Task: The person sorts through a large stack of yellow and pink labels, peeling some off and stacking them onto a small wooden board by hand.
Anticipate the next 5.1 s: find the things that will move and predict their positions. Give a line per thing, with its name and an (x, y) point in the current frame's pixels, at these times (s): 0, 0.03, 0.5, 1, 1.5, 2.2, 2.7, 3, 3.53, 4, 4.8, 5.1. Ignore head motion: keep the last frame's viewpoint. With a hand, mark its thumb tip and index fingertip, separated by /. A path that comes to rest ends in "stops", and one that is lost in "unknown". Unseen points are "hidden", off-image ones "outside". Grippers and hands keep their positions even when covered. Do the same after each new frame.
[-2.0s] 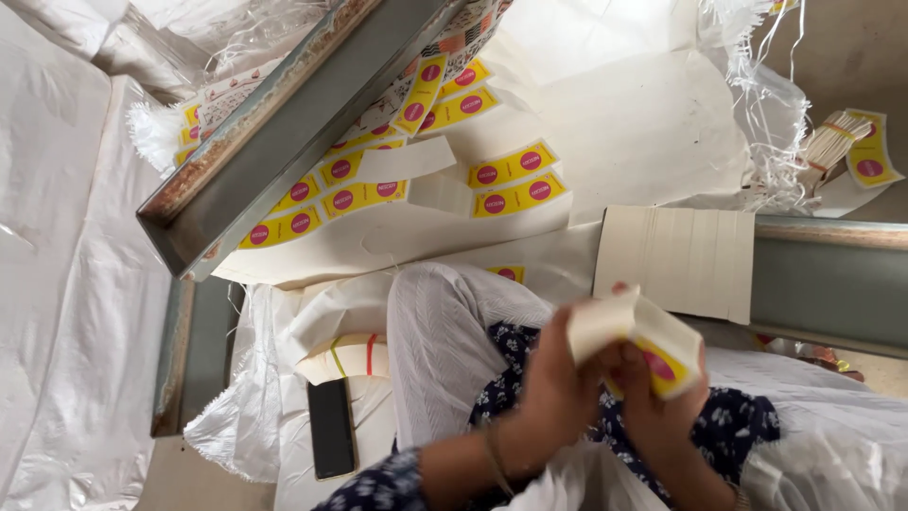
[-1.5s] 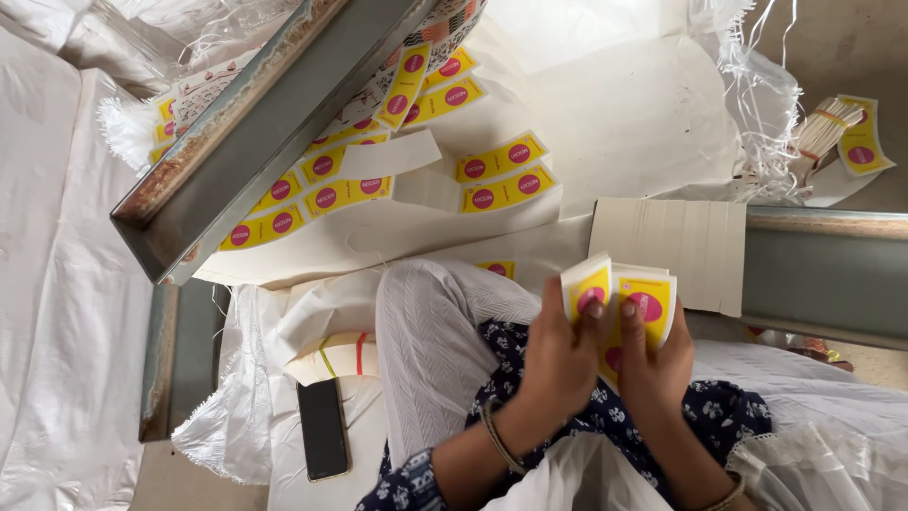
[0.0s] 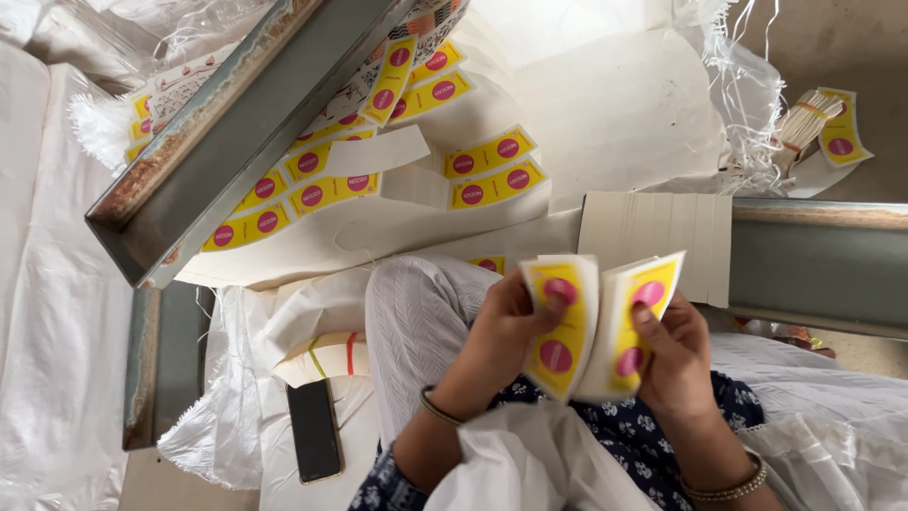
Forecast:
thick stack of yellow and pink labels: (599, 326) (599, 323) (586, 319) (536, 318) (386, 351) (402, 353) (415, 368) (414, 364) (410, 374) (391, 350) (391, 353) (417, 338)
left hand: (555, 297)/(556, 277) (531, 289)/(531, 266) (587, 296)/(589, 281) (480, 326)/(476, 282) (283, 414)/(323, 344) (279, 417)/(321, 340) (421, 363)/(389, 303) (439, 358)/(399, 300) (380, 393)/(391, 334) (393, 376)/(373, 317) (367, 323)/(325, 284) (393, 297)/(388, 277)
right hand: (636, 303)/(632, 282) (666, 296)/(649, 278) (600, 299)/(590, 287) (527, 361)/(552, 281) (412, 378)/(378, 319) (432, 382)/(408, 323) (455, 349)/(456, 261) (497, 314)/(451, 271) (433, 396)/(430, 336) (394, 382)/(388, 303) (395, 375)/(397, 321) (411, 374)/(426, 317)

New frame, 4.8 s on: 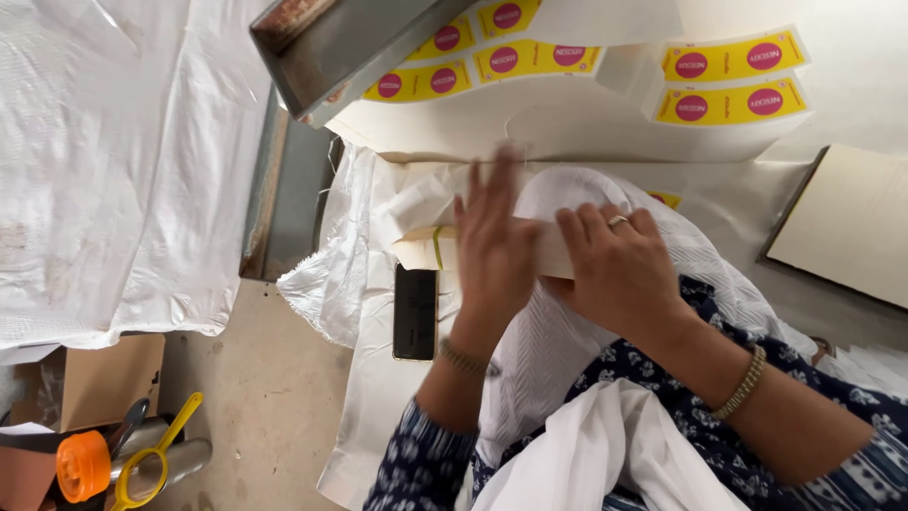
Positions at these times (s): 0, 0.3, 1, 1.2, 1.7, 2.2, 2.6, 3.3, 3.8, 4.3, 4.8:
thick stack of yellow and pink labels: (556, 248) (582, 243) (562, 251) (569, 257) (695, 227) outside outside outside outside stops
left hand: (542, 209)/(514, 151) (570, 192)/(564, 170) (488, 217)/(489, 169) (550, 290)/(529, 197) (641, 254)/(646, 181) (907, 190)/outside (860, 197)/(874, 167) outside outside outside outside
right hand: (545, 275)/(569, 218) (564, 279)/(604, 223) (560, 283)/(610, 235) (559, 286)/(607, 235) (706, 289)/(738, 166) outside outside outside outside outside outside

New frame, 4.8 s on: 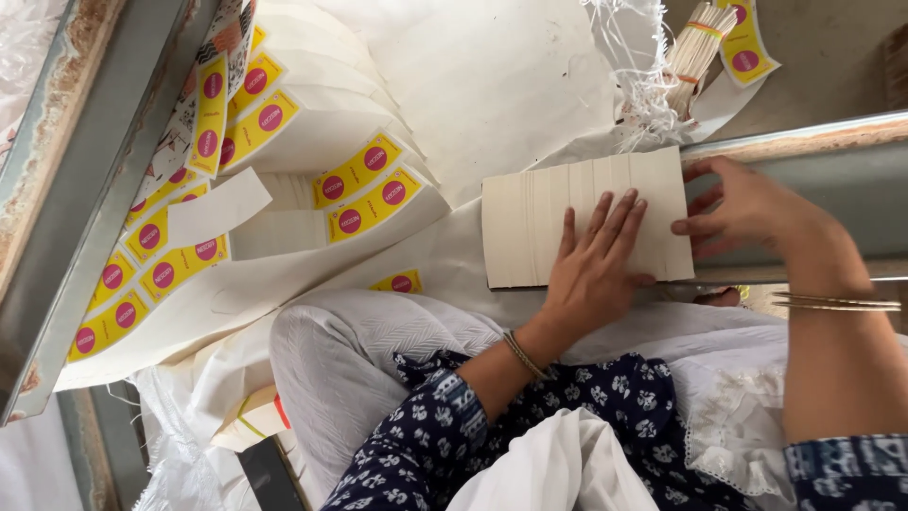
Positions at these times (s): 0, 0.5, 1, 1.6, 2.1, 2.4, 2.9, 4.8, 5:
thick stack of yellow and pink labels: (661, 213) (659, 209) (652, 210) (659, 216) (653, 211) (658, 214) (659, 215) (617, 478) (617, 478)
left hand: (649, 279)/(632, 199) (644, 282)/(687, 247) (639, 282)/(680, 255) (667, 297)/(659, 212) (678, 285)/(668, 212) (667, 287)/(650, 207) (656, 301)/(638, 221) outside outside
right hand: (680, 224)/(688, 177) (698, 209)/(711, 167) (677, 218)/(681, 176) (671, 243)/(681, 198) (673, 241)/(675, 195) (675, 241)/(680, 192) (682, 238)/(677, 187) unknown

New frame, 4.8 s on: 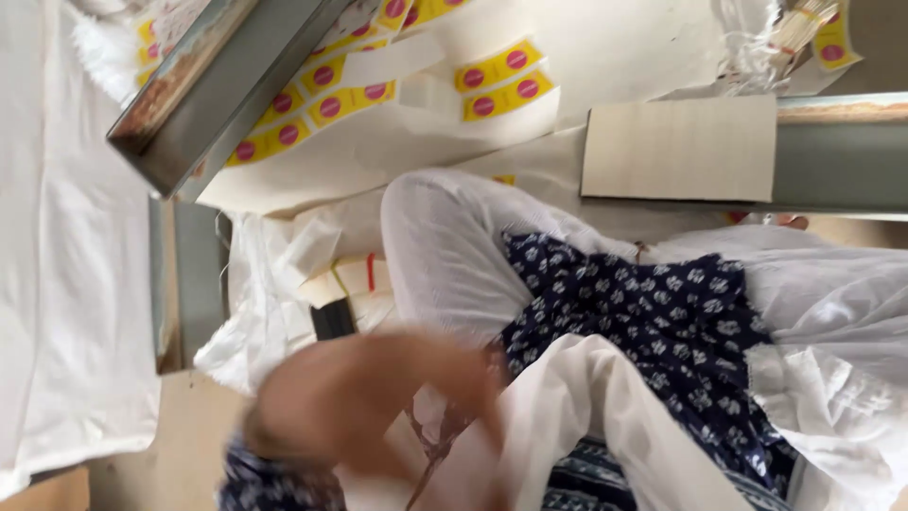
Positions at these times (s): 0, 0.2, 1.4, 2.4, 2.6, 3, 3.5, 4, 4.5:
thinner stack of yellow and pink labels: (501, 84) (501, 84) (501, 84) (490, 74) (490, 84) (471, 79) (472, 75) (462, 67) (471, 63)
loose blank white label: (393, 61) (393, 61) (393, 61) (393, 61) (393, 61) (319, 36) (300, 25) stops
left hand: (432, 484)/(493, 431) (554, 340)/(578, 315) (565, 148)/(577, 115) (514, 96)/(507, 66) (501, 99)/(505, 73) (430, 44)/outside (335, 33)/(321, 6) (357, 38)/(338, 8) (357, 38)/(333, 3)

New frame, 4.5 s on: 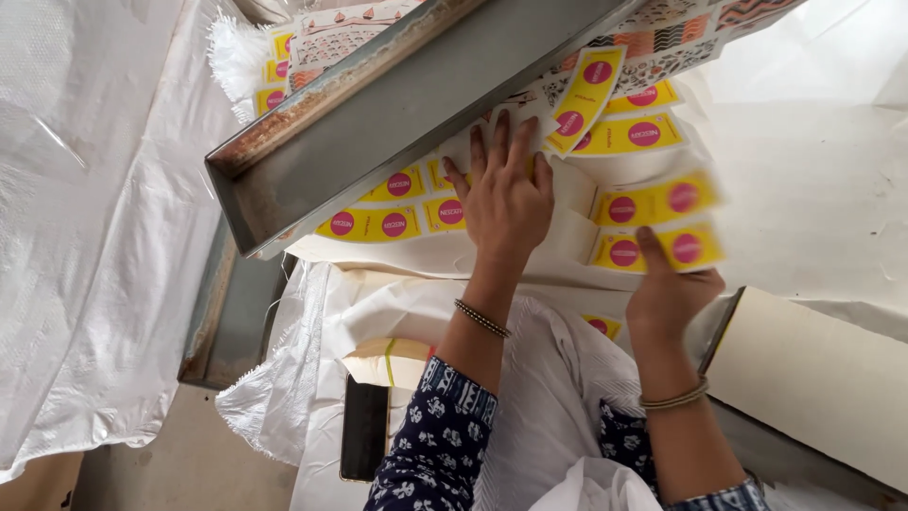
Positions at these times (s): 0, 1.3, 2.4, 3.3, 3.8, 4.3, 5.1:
thinner stack of yellow and pink labels: (657, 226) (798, 237) (830, 485) (794, 468) (768, 447) (723, 456) (515, 449)
left hand: (540, 161)/(529, 119) (542, 157)/(529, 116) (786, 443)/(756, 408) (737, 421)/(725, 396) (733, 408)/(726, 382) (598, 414)/(607, 358) (407, 480)/(442, 388)
right hand: (641, 227)/(656, 222) (770, 237)/(815, 223) (809, 453)/(810, 428) (789, 448)/(803, 431) (784, 430)/(771, 402) (686, 457)/(699, 405) (535, 455)/(540, 409)

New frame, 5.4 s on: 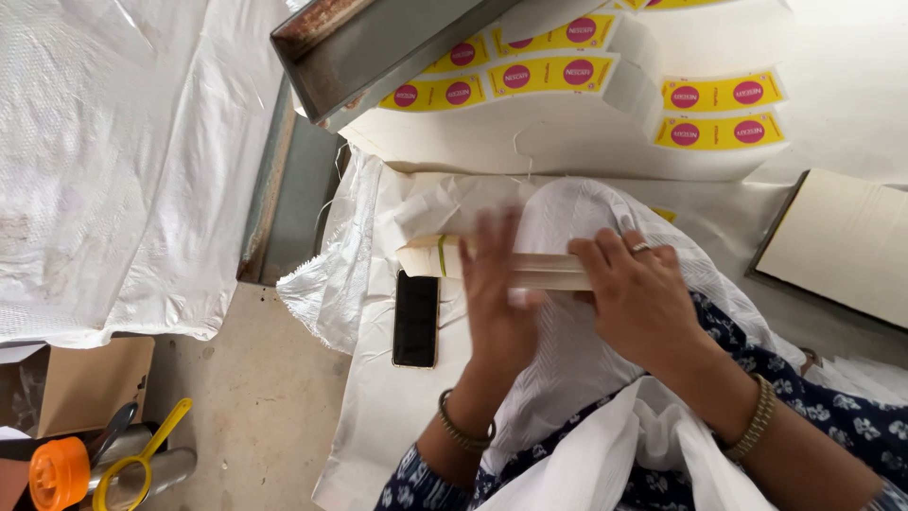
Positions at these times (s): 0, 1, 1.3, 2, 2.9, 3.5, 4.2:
thinner stack of yellow and pink labels: (567, 271) (562, 286) (558, 271) (565, 273) outside outside outside
left hand: (547, 284)/(522, 217) (570, 328)/(522, 239) (461, 289)/(474, 237) (540, 287)/(523, 236) outside outside outside
right hand: (587, 290)/(580, 249) (582, 295)/(570, 245) (573, 283)/(569, 243) (552, 295)/(573, 247) outside outside outside

